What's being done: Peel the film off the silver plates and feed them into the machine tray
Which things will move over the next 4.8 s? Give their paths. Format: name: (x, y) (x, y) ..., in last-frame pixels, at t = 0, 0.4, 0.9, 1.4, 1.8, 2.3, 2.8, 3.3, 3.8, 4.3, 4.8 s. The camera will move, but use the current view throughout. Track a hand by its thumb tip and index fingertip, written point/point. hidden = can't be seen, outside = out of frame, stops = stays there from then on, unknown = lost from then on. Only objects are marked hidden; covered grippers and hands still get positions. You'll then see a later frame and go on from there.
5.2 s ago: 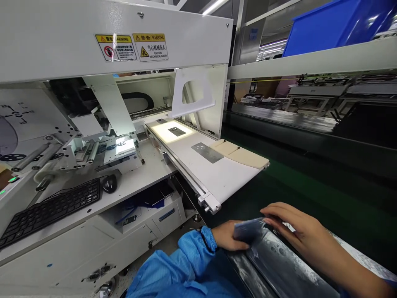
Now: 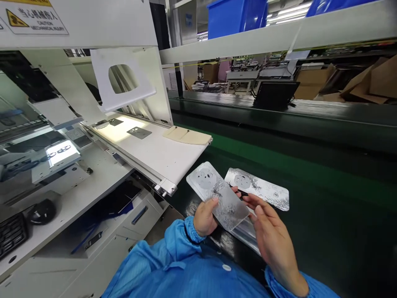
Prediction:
bunch of silver plates: (217, 195) (214, 195) (210, 194) (199, 205) (196, 205) (195, 200) (195, 199) (195, 199) (198, 200) (215, 196) (224, 194)
silver phone back plate: hidden (216, 195) (214, 193) (183, 152) (167, 148) (164, 143) (162, 141) stops
left hand: (220, 198)/(232, 189) (217, 195)/(220, 185) (213, 190)/(214, 182) (197, 203)/(210, 203) (193, 205)/(207, 203) (192, 203)/(207, 201) (192, 203)/(205, 201) (192, 203)/(205, 201) (195, 197)/(207, 196) (207, 189)/(214, 191) (216, 191)/(219, 189)
right hand: (255, 204)/(247, 196) (243, 208)/(239, 210) (237, 209)/(237, 216) (199, 150)/(206, 159) (181, 161)/(180, 154) (168, 166)/(170, 153) (166, 163)/(167, 151) (167, 162)/(168, 150) (210, 178)/(211, 175) (223, 188)/(232, 193) (235, 184)/(239, 186)

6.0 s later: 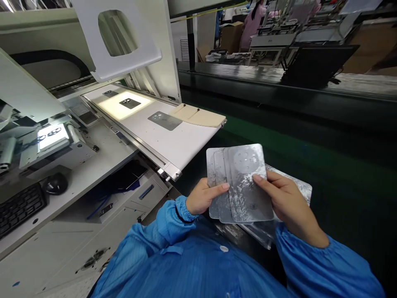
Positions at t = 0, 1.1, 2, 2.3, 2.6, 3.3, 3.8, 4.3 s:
bunch of silver plates: (239, 184) (230, 187) (214, 178) (213, 179) (209, 178) (208, 189) (208, 183) (206, 182)
silver phone back plate: hidden hidden (220, 177) (218, 177) (215, 171) (189, 133) (168, 124) (169, 122)
left hand: (231, 184)/(234, 182) (233, 189)/(237, 182) (221, 182)/(222, 170) (219, 182)/(220, 170) (216, 181)/(215, 165) (204, 199)/(214, 185) stops
right hand: (252, 176)/(248, 176) (236, 177)/(239, 170) (221, 196)/(231, 168) (225, 190)/(234, 166) (231, 182)/(238, 159) (203, 145)/(206, 134) (178, 152)/(181, 137) (173, 149)/(180, 134)

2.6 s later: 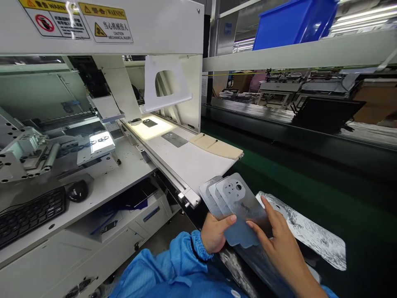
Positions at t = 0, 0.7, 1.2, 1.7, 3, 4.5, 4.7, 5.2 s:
bunch of silver plates: (230, 211) (225, 224) (225, 216) (223, 215) (237, 233) (259, 265) (242, 244) (233, 218)
silver phone back plate: (244, 207) (212, 164) (192, 152) (193, 150) (209, 147) stops
silver phone back plate: (304, 228) (304, 228) (304, 228) (304, 228) (304, 228) (304, 228) (304, 228) (297, 223)
left hand: (239, 217)/(235, 199) (223, 235)/(231, 220) (220, 234)/(230, 221) (219, 233)/(230, 220) (233, 238)/(238, 224) (253, 251)/(281, 290) (236, 230)/(261, 257) (234, 210)/(247, 219)
right hand: (252, 220)/(259, 196) (223, 177)/(225, 166) (197, 179)/(200, 165) (193, 175)/(199, 161) (258, 228)/(249, 220) (270, 229)/(262, 221) (294, 222)/(287, 212) (276, 223)/(283, 215)

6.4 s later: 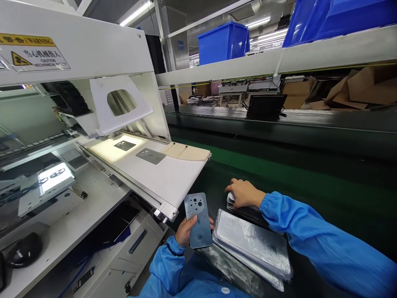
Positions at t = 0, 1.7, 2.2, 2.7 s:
silver phone back plate: (251, 204) hidden (179, 173) (175, 169)
left hand: (197, 214)/(207, 217) (192, 215)/(205, 216) (193, 225)/(206, 222) (192, 224)/(204, 227)

